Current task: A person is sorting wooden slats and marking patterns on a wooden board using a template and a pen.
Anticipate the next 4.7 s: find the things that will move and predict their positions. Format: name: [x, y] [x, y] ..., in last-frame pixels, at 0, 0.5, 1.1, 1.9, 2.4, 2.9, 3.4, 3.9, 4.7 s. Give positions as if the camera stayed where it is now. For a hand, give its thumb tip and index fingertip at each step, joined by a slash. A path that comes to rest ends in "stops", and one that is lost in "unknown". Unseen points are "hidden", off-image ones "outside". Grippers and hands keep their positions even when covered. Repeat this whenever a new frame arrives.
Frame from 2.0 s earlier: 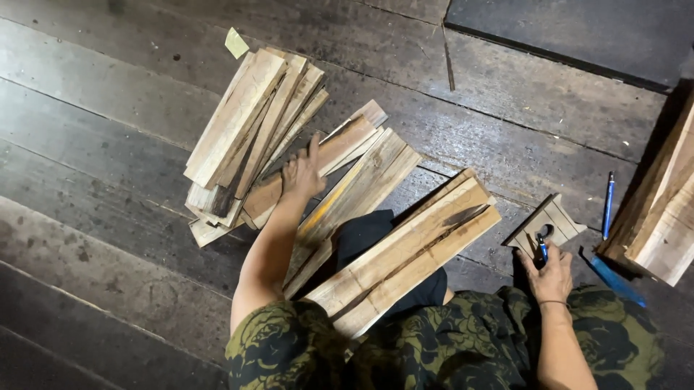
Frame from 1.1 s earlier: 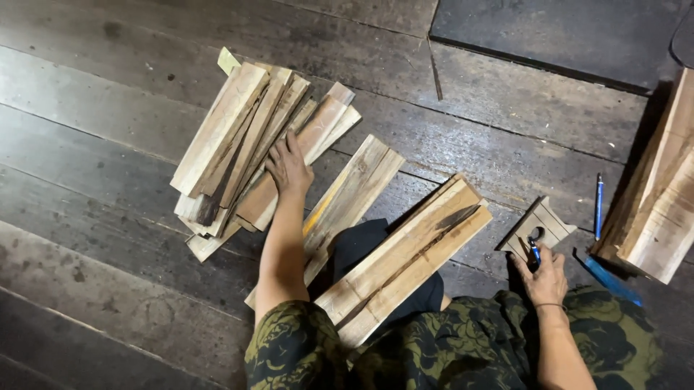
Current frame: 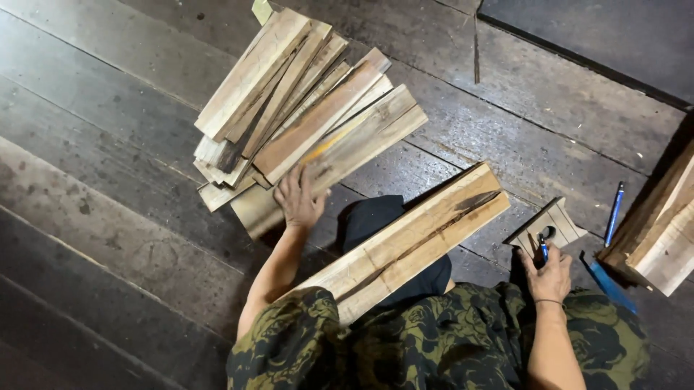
grey slat with yellow streak: [331, 160] [393, 143] [393, 143] [393, 143] [393, 143] [393, 143] [393, 143] [393, 143] [413, 128]
wide slats with dark streak: [403, 242] [403, 242] [382, 187] [341, 145] [347, 162] [342, 148] [342, 148] [342, 148] [336, 153]
pile of narrow wooden slats: [266, 95] [266, 95] [266, 95] [266, 95] [266, 95] [266, 95] [264, 109] [265, 117] [277, 98]
blue pen: [543, 248] [543, 250] [544, 251] [545, 254] [544, 253] [544, 249] [539, 252] [537, 247] [529, 246]
left hand: [328, 189]/[306, 165] [363, 249]/[349, 236] [332, 210]/[331, 202] [298, 177]/[285, 179] [353, 187]/[352, 159] [295, 115]/[264, 87] [236, 52]/[231, 63] [210, 44]/[207, 54] [411, 149]/[424, 120]

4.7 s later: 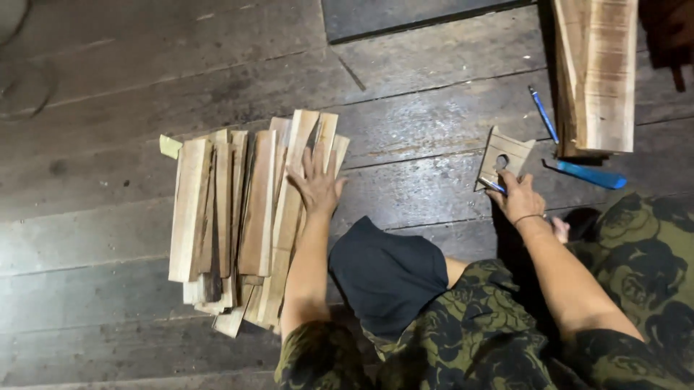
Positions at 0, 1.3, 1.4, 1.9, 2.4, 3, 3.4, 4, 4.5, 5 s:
grey slat with yellow streak: [337, 157] [317, 164] stops
wide slats with dark streak: [291, 217] [276, 210] stops
board with striped brown grain: [609, 65] [608, 52] [609, 54] [597, 73] [461, 129] [453, 136] [421, 129] [448, 131] [459, 140] [458, 144]
template with cut-out hole: [503, 160] [465, 186] [463, 186] [499, 200] [544, 205] [538, 176] [532, 175] [525, 176] [471, 213] [476, 212]
blue pen: [494, 186] [459, 204] [456, 204] [488, 220] [540, 224] [537, 197] [531, 197] [523, 198] [483, 232] [493, 225]
left hand: [341, 177]/[332, 151] [586, 135]/[551, 127] [594, 133]/[550, 126] [575, 128]/[556, 113] [464, 197]/[442, 188] [443, 206]/[436, 199] [421, 203]/[433, 197] [434, 204]/[431, 197] [453, 211]/[441, 188] [461, 214]/[450, 189]
right hand: [490, 192]/[499, 171] [508, 194]/[512, 182] [506, 197]/[510, 184] [486, 235]/[492, 217] [544, 242]/[540, 220] [528, 213]/[535, 192] [523, 213]/[528, 191] [515, 213]/[520, 192] [485, 246]/[486, 210] [495, 244]/[498, 209]

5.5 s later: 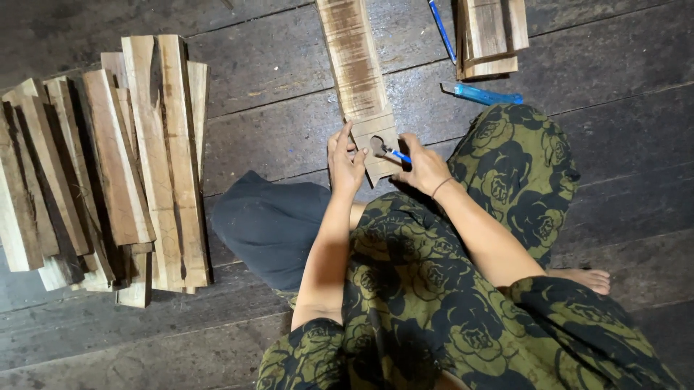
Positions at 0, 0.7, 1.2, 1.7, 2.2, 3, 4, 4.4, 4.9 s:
blue pen: [398, 156] [451, 132] [408, 159] [396, 162] [394, 160] [400, 152] [400, 145] [396, 166] [381, 165]
left hand: [362, 150]/[349, 123] [383, 164]/[370, 135] [382, 164]/[366, 132] [378, 164]/[365, 131] [377, 166]/[366, 132] [380, 164]/[367, 131] [380, 163]/[367, 131] [377, 165]/[366, 132] [371, 158]/[366, 132]
right hand: [397, 173]/[402, 137] [467, 104]/[439, 117] [392, 155]/[388, 149] [384, 153]/[379, 147] [382, 152]/[373, 151] [383, 149]/[377, 150] [383, 153]/[384, 155] [385, 157]/[379, 152] [377, 158]/[372, 150]

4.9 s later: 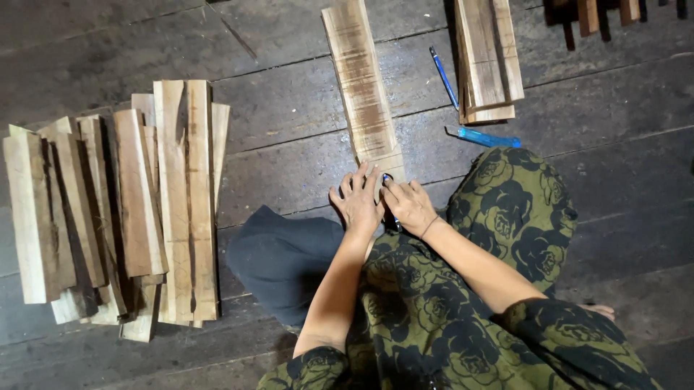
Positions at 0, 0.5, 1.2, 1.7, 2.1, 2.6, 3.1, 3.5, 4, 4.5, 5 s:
template with cut-out hole: [385, 180] [386, 181] [390, 183] [387, 183] [383, 187] [387, 183] [389, 185] [386, 178] [383, 164] stops
blue pen: [391, 203] [390, 206] [390, 190] [390, 190] [378, 164] [400, 164] [431, 158] [405, 186] [402, 175] [410, 172] [409, 178]
left hand: [382, 196]/[377, 172] [383, 196]/[379, 171] [375, 193]/[383, 171] [373, 196]/[379, 170] [389, 201]/[377, 172] [393, 199]/[378, 171] [395, 202]/[379, 171] [370, 181]/[367, 161] [373, 171]/[373, 150] [371, 169]/[371, 151] [385, 181]/[374, 154]
right hand: [387, 196]/[383, 189] [388, 201]/[386, 197] [377, 210]/[378, 205] [377, 214]/[379, 212] [381, 179]/[383, 173] [390, 186]/[392, 184] [416, 177]/[412, 171] [401, 204]/[411, 187] [403, 195]/[406, 175] [408, 180]/[410, 171] [394, 170]/[392, 166]

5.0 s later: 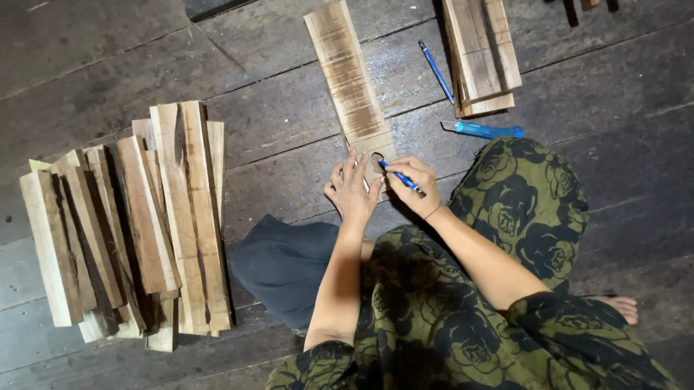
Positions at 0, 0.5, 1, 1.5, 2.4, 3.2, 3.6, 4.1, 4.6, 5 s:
blue pen: [403, 179] [394, 183] [396, 179] [399, 175] [406, 171] [398, 184] [385, 184] [368, 188] stops
left hand: [382, 182]/[367, 156] [378, 185]/[367, 156] [380, 188]/[366, 156] [382, 188]/[367, 156] [381, 186]/[367, 156] [380, 188]/[367, 156] [374, 189]/[367, 156] [367, 184]/[367, 156] stops
right hand: [388, 171]/[385, 168] [381, 171]/[376, 166] [383, 169]/[377, 165] [384, 165]/[378, 164] [388, 173]/[384, 171] [387, 176]/[382, 170] [378, 174]/[374, 168] [366, 177]/[365, 161] stops

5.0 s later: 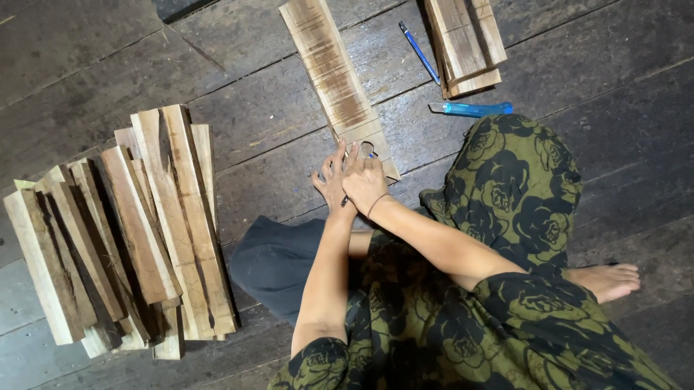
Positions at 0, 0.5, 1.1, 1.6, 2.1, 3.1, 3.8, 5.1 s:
template with cut-out hole: [368, 149] [365, 135] [370, 150] [368, 153] [367, 145] [356, 127] stops
blue pen: [357, 179] [346, 158] [379, 127] [406, 141] [390, 154] [422, 128] [375, 144] [386, 134]
left hand: [361, 170]/[355, 146] [370, 174]/[357, 154] [373, 176]/[356, 146] [365, 165]/[350, 140] [343, 140]/[336, 116] [346, 131]/[332, 109] [359, 147]/[339, 119] [361, 148]/[340, 118]
right hand: [354, 171]/[354, 150] [355, 160]/[353, 158] [371, 152]/[368, 148] [401, 151]/[397, 146] [391, 173]/[392, 144] [411, 111]/[398, 121] [364, 137]/[355, 133] [369, 134]/[367, 131]

